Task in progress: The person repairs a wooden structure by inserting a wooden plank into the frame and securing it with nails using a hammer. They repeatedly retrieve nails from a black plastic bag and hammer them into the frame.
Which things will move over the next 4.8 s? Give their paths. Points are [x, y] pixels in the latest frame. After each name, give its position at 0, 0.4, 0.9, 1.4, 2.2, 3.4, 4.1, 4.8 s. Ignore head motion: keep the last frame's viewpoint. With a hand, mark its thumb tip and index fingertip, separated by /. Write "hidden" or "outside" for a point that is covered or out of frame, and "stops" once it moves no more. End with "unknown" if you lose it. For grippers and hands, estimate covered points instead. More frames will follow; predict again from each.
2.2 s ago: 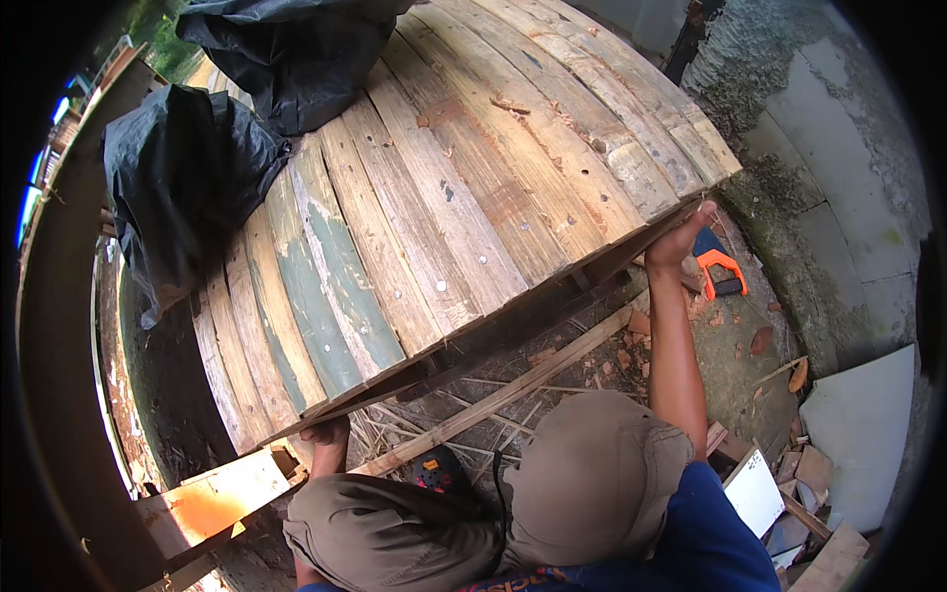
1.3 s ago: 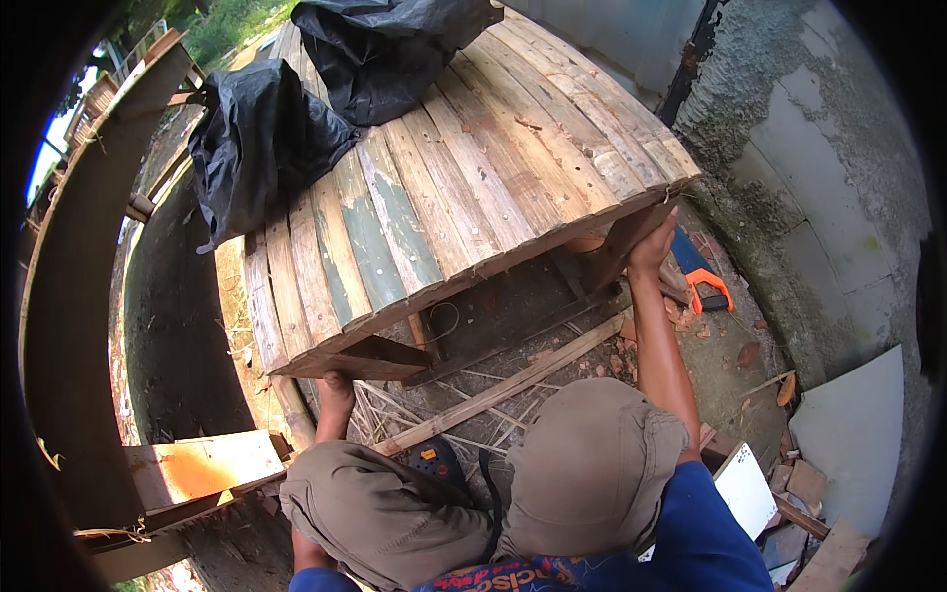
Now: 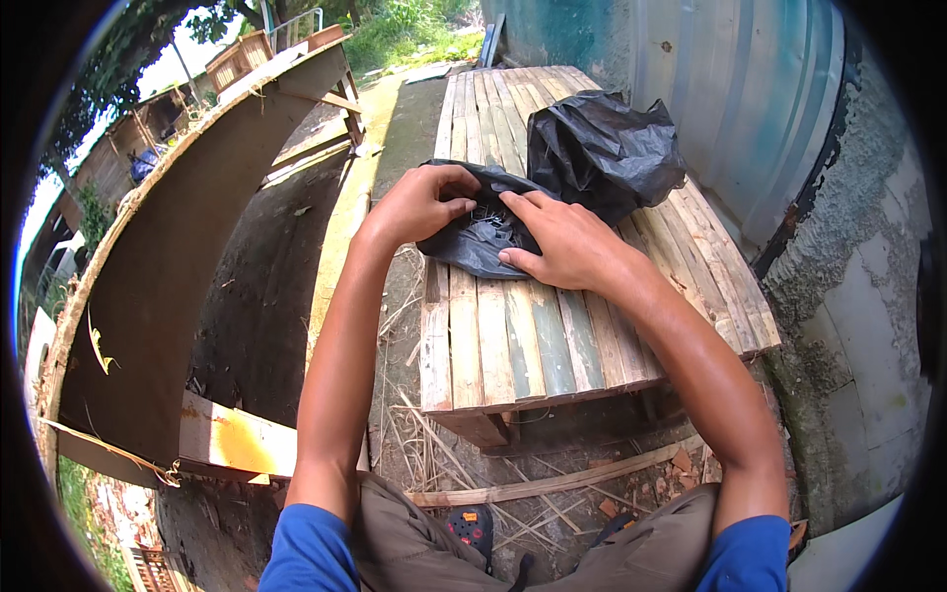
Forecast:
black plastic bag of nails: [481, 229] [493, 230] [496, 219] [489, 215] stops
claw hammer with wooden handle: [712, 422] [712, 422] [712, 422] [712, 422] [712, 418] [534, 385] [542, 379] [533, 372]
small metal nail: hidden hidden hidden hidden [474, 504] [512, 365] [526, 363] [526, 366]
left hand: [478, 204]/[481, 191] [485, 218]/[489, 210] [494, 187]/[491, 180] [561, 518]/[564, 503] [466, 509]/[466, 496] [506, 363]/[509, 357] [521, 366]/[523, 358] [522, 369]/[523, 362]
right hand: [511, 252]/[517, 203] [510, 267]/[525, 207] [522, 245]/[526, 203] [786, 392]/[776, 392] [715, 425]/[726, 419] [548, 408]/[555, 405] [545, 410]/[558, 405] [541, 403]/[548, 401]

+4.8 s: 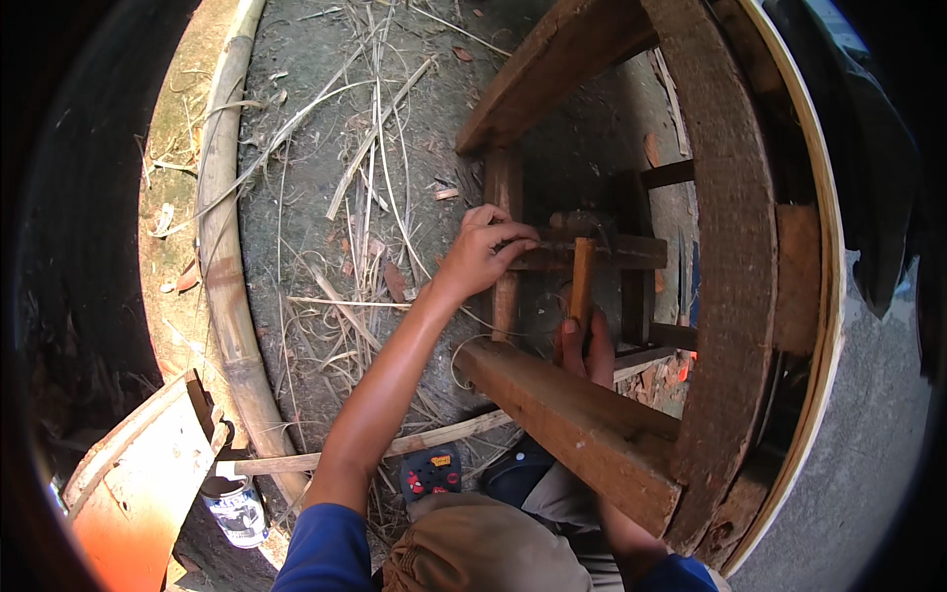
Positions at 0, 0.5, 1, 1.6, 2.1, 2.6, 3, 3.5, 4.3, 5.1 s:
claw hammer with wooden handle: [582, 278] [566, 206] [516, 217] [426, 238] [394, 329] [366, 374] [400, 341] [472, 291] [488, 282] [490, 281]
small metal nail: [536, 244] [534, 245] [548, 245] [445, 200] [431, 310] [404, 377] [417, 350] [479, 228] hidden hidden
left hand: [527, 246]/[531, 235] [525, 248]/[529, 235] [545, 250]/[546, 244] [442, 200]/[438, 195] [429, 318]/[424, 312] [400, 381]/[395, 372] [421, 352]/[417, 340] [492, 228]/[494, 215] [501, 237]/[505, 220] [501, 235]/[505, 221]
right hand: [571, 320]/[569, 311] [576, 246]/[572, 238] [546, 278]/[544, 253] [605, 307]/[581, 308] [493, 422]/[487, 422] [412, 444]/[415, 417] [403, 399]/[399, 395] [421, 347]/[432, 338] [435, 333]/[453, 322] [440, 338]/[448, 324]

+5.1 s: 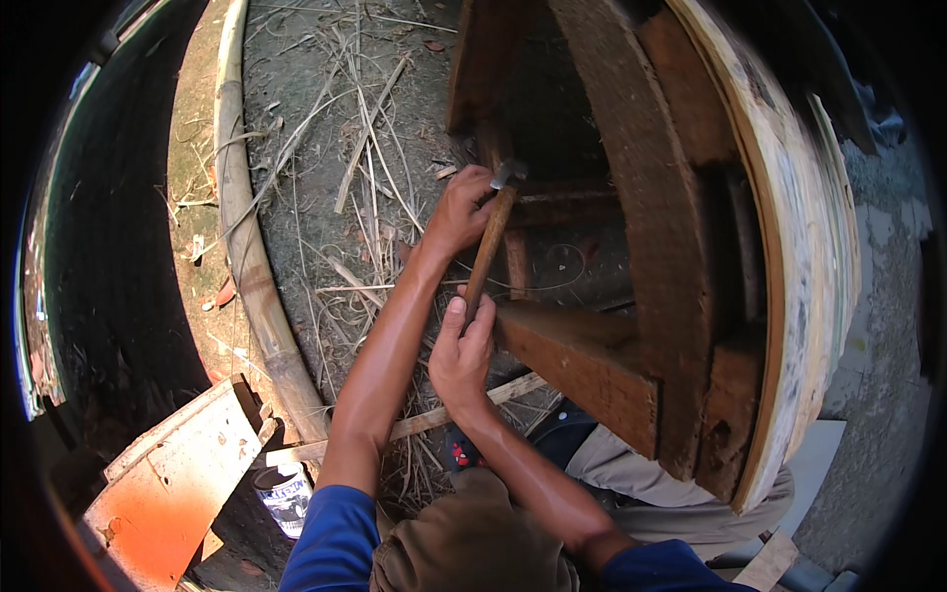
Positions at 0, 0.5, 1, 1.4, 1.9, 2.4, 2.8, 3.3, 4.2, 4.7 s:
left hand: [503, 200]/[504, 186] [501, 201]/[502, 184] [503, 203]/[504, 186] [509, 201]/[506, 189] [507, 197]/[510, 184] [508, 225]/[510, 183] [510, 235]/[483, 158] [474, 201]/[482, 181] [493, 257]/[493, 248] [493, 259]/[481, 248]
right hand: [454, 302]/[465, 290] [454, 304]/[462, 292] [454, 304]/[467, 290] [458, 300]/[467, 287] [454, 302]/[461, 290] [454, 303]/[466, 289] [453, 296]/[466, 287] [461, 305]/[457, 299] [448, 309]/[454, 297] [479, 362]/[475, 359]

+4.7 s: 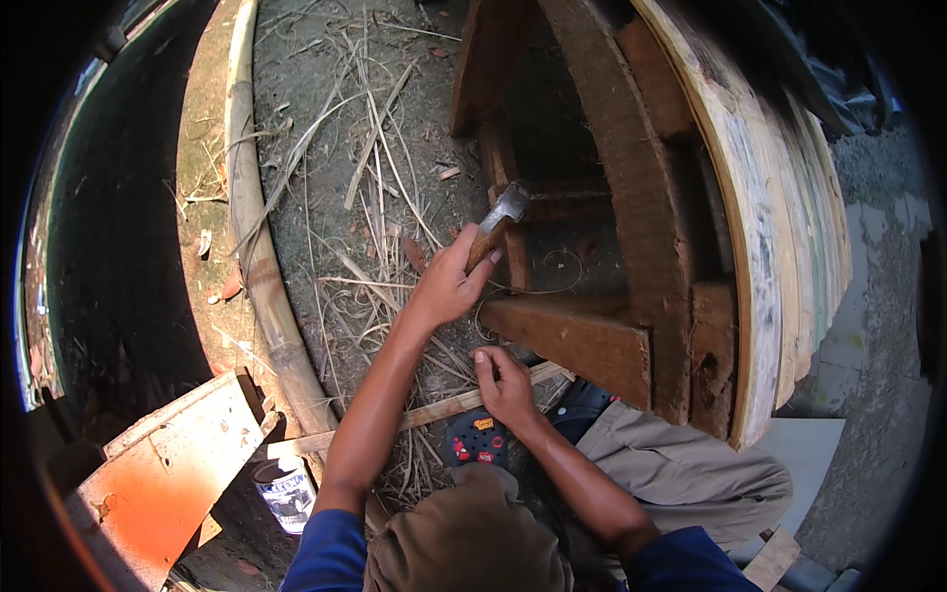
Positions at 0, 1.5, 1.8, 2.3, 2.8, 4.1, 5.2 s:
claw hammer with wooden handle: [482, 244] [503, 235] [498, 221] [470, 240] [442, 276] [484, 230] [481, 243]
left hand: [495, 255]/[482, 244] [520, 248]/[497, 233] [498, 227]/[486, 236] [471, 255]/[483, 255] [450, 289]/[458, 311] [480, 250]/[467, 266] [477, 263]/[463, 275]

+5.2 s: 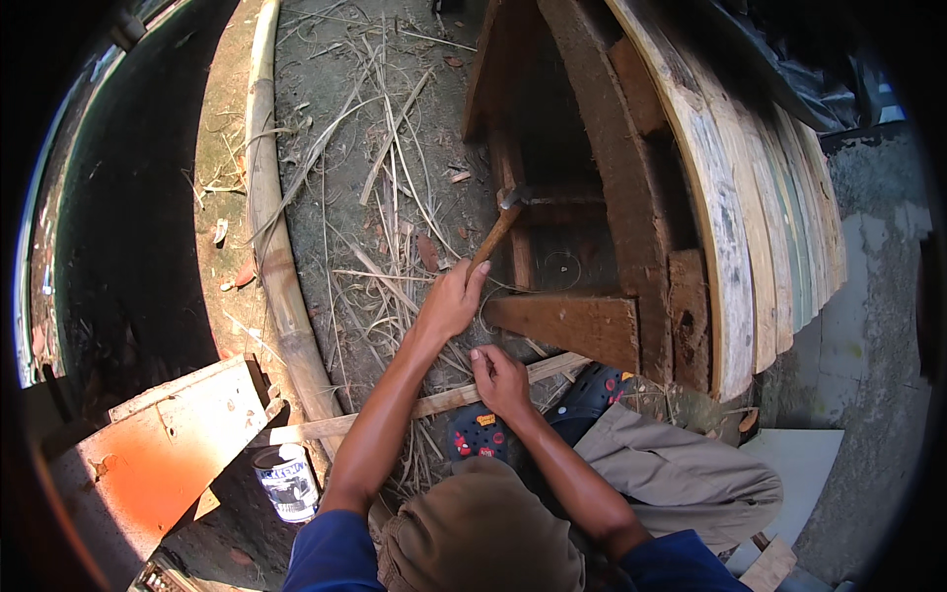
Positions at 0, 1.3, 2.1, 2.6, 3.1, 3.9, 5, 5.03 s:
claw hammer with wooden handle: [490, 244] [496, 241] [493, 230] [497, 244] [512, 256] [487, 241] stops
left hand: [485, 262]/[471, 275] [494, 258]/[480, 272] [484, 248]/[467, 267] [491, 263]/[477, 277] [501, 278]/[483, 290] [483, 264]/[469, 280] [490, 265]/[476, 282] [490, 264]/[477, 283]

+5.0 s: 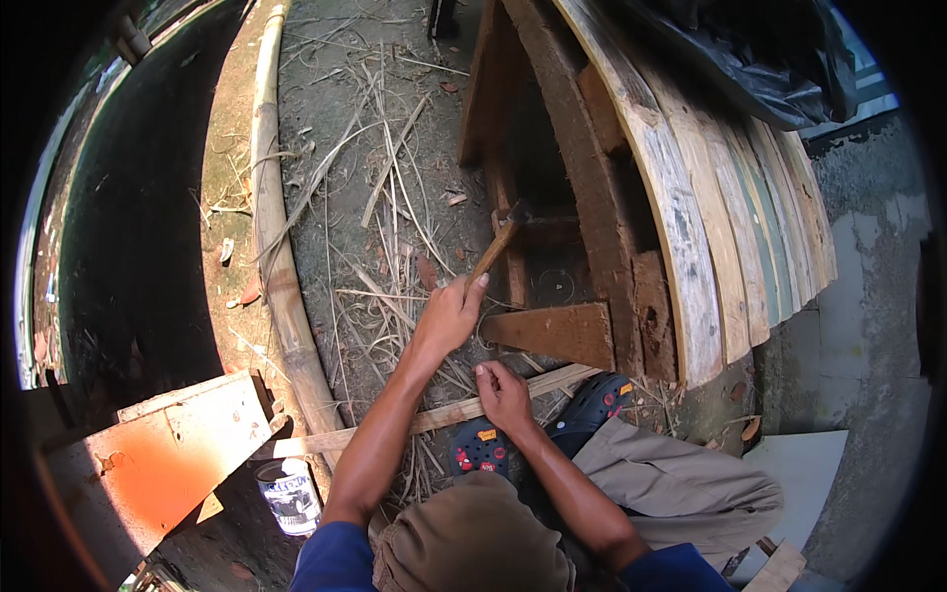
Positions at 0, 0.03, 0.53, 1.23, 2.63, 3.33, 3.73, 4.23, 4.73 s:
claw hammer with wooden handle: [488, 258] [492, 257] [487, 251] [492, 239] [488, 255] [497, 244] [500, 233] [394, 216] outside
left hand: [487, 278]/[475, 296] [488, 277]/[476, 296] [484, 266]/[472, 287] [487, 259]/[472, 281] [488, 269]/[471, 292] [489, 258]/[470, 282] [491, 262]/[475, 285] [389, 254]/[395, 283] [669, 198]/[536, 168]
right hand: [480, 369]/[481, 368] [480, 369]/[481, 369] [481, 366]/[481, 365] [481, 364]/[481, 364] [489, 363]/[488, 362] [487, 357]/[486, 356] [494, 356]/[492, 356] [488, 400]/[490, 390] [833, 453]/[880, 230]

